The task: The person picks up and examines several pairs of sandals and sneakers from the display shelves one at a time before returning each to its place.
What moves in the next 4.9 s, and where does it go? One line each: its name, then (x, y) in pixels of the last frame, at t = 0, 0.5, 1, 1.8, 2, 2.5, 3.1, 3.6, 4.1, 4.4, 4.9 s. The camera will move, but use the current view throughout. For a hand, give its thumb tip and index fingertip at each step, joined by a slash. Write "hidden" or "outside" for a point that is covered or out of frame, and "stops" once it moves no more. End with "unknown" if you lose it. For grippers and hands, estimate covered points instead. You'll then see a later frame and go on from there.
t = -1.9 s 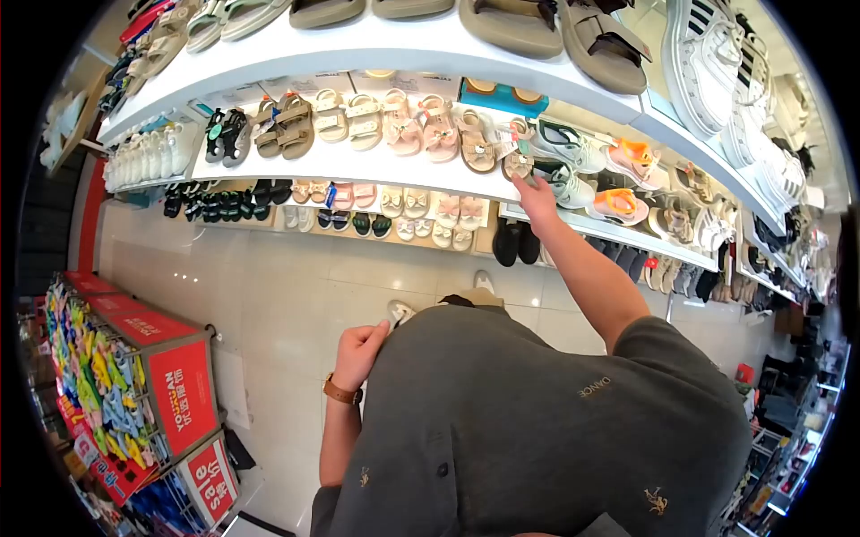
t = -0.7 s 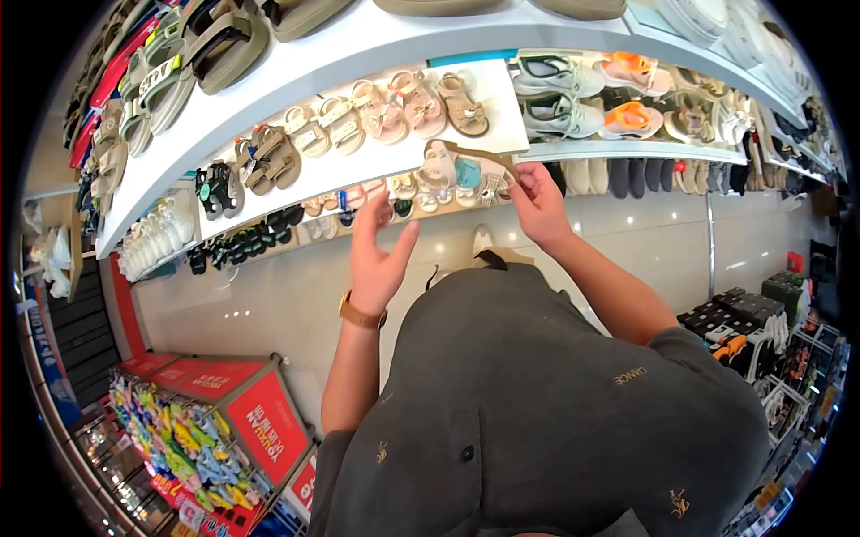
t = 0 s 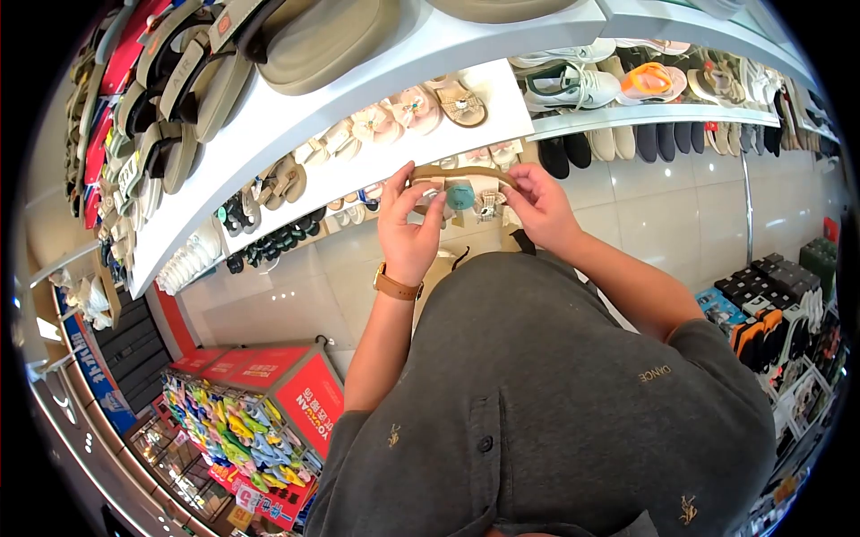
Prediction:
beige sandal with teal tag: (461, 189) (399, 214) (320, 259) (318, 258) (323, 259) (325, 264) (315, 262) (306, 263) (319, 261) (333, 253) (479, 86)
left hand: (443, 198)/(438, 184) (391, 215)/(388, 206) (323, 251)/(319, 246) (325, 249)/(318, 238) (326, 250)/(321, 239) (323, 264)/(332, 241) (315, 258)/(332, 242) (309, 258)/(325, 239) (318, 257)/(328, 246) (326, 245)/(323, 218) (328, 249)/(334, 229)
right hand: (505, 192)/(506, 181) (455, 204)/(446, 190) (383, 218)/(380, 210) (378, 220)/(370, 210) (382, 217)/(375, 209) (365, 205)/(364, 200) (343, 225)/(345, 200) (342, 247)/(343, 239) (357, 202)/(360, 204) (399, 212)/(396, 201) (517, 98)/(517, 93)

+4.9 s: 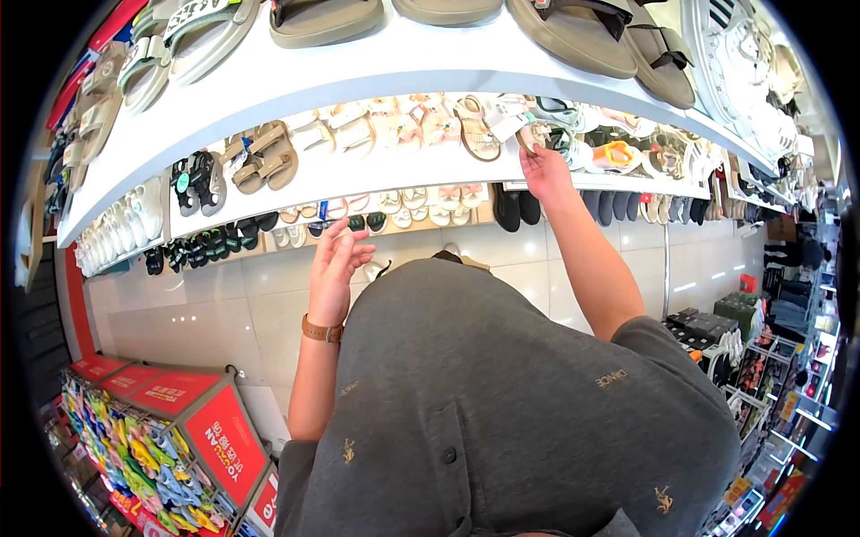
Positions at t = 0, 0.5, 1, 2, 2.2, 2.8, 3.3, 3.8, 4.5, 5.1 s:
beige sandal with bow: (476, 129) (476, 129) (475, 125) (390, 225) (374, 222) (371, 241) (372, 250) (368, 244) (374, 232) (473, 136)
left hand: (345, 238)/(350, 220) (333, 259)/(340, 245) (337, 261)/(345, 248) (348, 243)/(331, 205) (355, 263)/(336, 223) (343, 272)/(330, 252) (331, 268)/(337, 259) (333, 262)/(331, 253) (351, 259)/(344, 235) (371, 257)/(358, 224)
right hand: (534, 146)/(531, 143) (500, 158)/(510, 148) (465, 147)/(503, 141) (422, 242)/(407, 200) (400, 225)/(392, 184) (389, 238)/(391, 207) (389, 257)/(387, 212) (387, 245)/(385, 207) (406, 231)/(394, 200) (501, 158)/(493, 150)

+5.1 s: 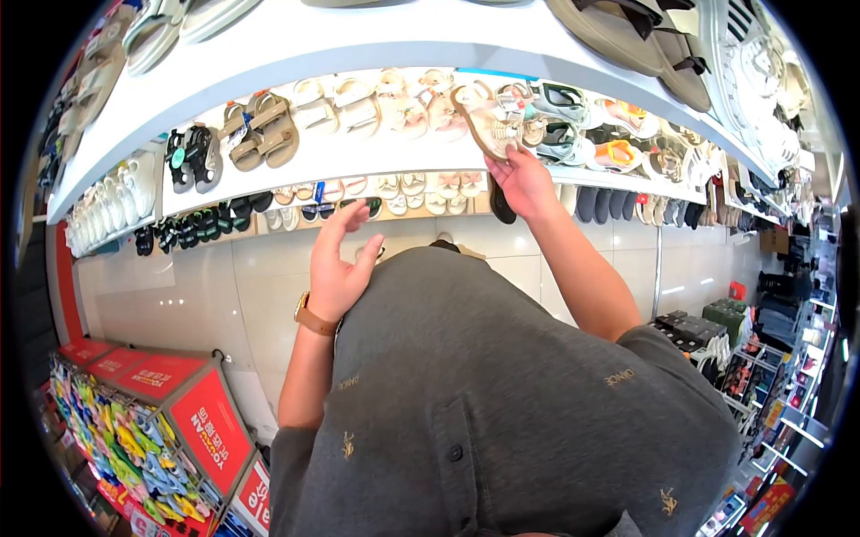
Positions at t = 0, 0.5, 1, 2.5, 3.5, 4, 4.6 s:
pale pink flower sandal with tags: (442, 107) (442, 107) (442, 108) (357, 210) (366, 219) (353, 220) (364, 197)
left hand: (376, 238)/(364, 202) (355, 250)/(341, 221) (359, 251)/(345, 223) (347, 252)/(346, 244) (336, 239)/(349, 217) (304, 236)/(327, 214) (357, 241)/(317, 194)
right hand: (510, 147)/(501, 138) (490, 145)/(492, 141) (449, 126)/(444, 132) (402, 191)/(395, 196) (382, 160)/(365, 166) (364, 185)/(363, 172) (382, 182)/(381, 159)

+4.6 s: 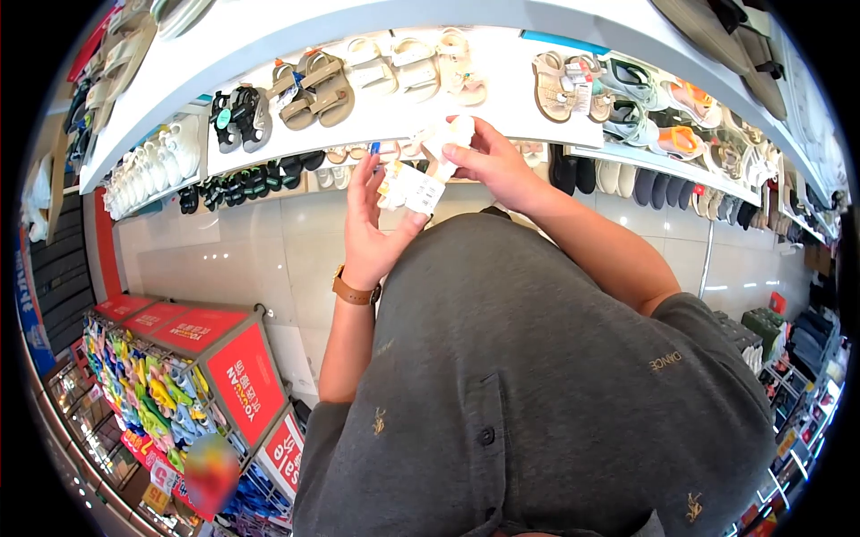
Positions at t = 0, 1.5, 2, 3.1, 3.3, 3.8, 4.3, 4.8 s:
pale pink flower sandal with tags: (427, 161) (506, 69) stops
pale pink flower sandal: (461, 70) (462, 68) (462, 95) (437, 184) stops
left hand: (418, 207)/(376, 155) (401, 220)/(380, 191) (398, 217)/(382, 190) (427, 216)/(412, 172) (424, 217)/(410, 181) (420, 214)/(414, 197) (418, 228)/(417, 200) (413, 214)/(410, 204)
right hand: (448, 146)/(445, 122) (473, 96)/(469, 98) (493, 120)/(483, 115) (462, 132)/(452, 156) (459, 138)/(451, 159) stops

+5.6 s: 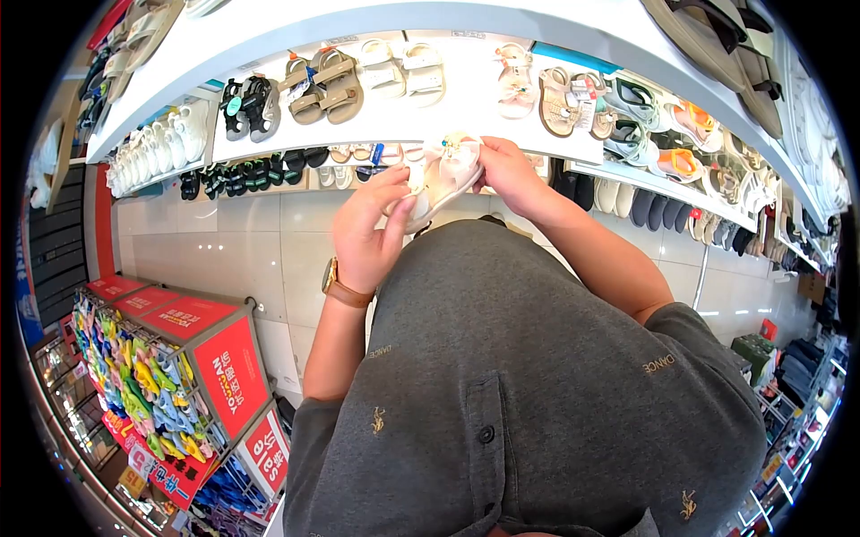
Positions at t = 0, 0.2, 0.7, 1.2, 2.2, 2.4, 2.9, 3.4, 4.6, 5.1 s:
pale pink flower sandal: (442, 181) (443, 175) (441, 173) (424, 167) (431, 159) (473, 97) (472, 75) stops
white strap sandal: (423, 74) (423, 74) (423, 74) (423, 74) (423, 74) (423, 74) (423, 74) (416, 72) (396, 165) (387, 165)
left hand: (409, 198)/(405, 189) (427, 211)/(422, 200) (421, 214)/(414, 202) (394, 198)/(350, 160) (355, 186)/(373, 171) (365, 199)/(379, 187) (365, 214)/(375, 203) (340, 220)/(351, 209) (379, 180)/(373, 164) (378, 213)/(378, 210)
right hand: (466, 142)/(455, 158) (467, 136)/(457, 156) (470, 134)/(456, 153) (467, 142)/(452, 148) (477, 159)/(460, 155) (494, 122)/(485, 119) (478, 110)/(480, 110) (421, 91)/(420, 98) (441, 174)/(444, 171) (436, 160)/(441, 161)

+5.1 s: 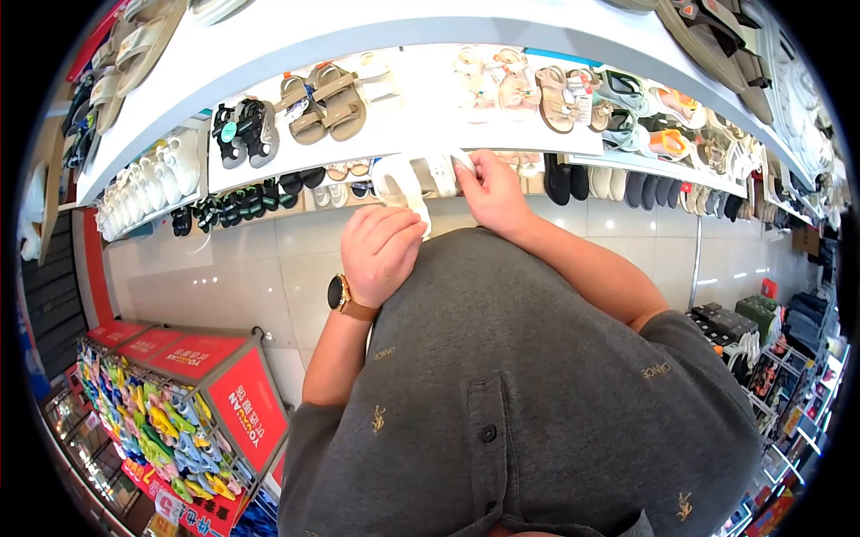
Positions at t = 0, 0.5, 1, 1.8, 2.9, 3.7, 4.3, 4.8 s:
white strap sandal: (422, 179) (418, 182) (412, 191) (398, 201) (432, 87) (424, 85) stops
white strap sandal: (380, 82) (380, 82) (380, 82) (380, 82) (380, 82) (380, 82) (388, 153) (392, 199)
left hand: (418, 228)/(422, 225) (394, 193)/(385, 178) (363, 186)/(373, 171) (359, 207)/(371, 195) (353, 223)/(372, 217) (336, 252)/(353, 244) (341, 228)/(324, 204) (380, 226)/(371, 185)
right hand: (459, 169)/(462, 169) (449, 177)/(454, 175) (449, 177)/(444, 179) (443, 197)/(429, 181) (442, 110)/(441, 109) (384, 97)/(383, 103) (418, 160)/(410, 163) (426, 178)/(419, 183)

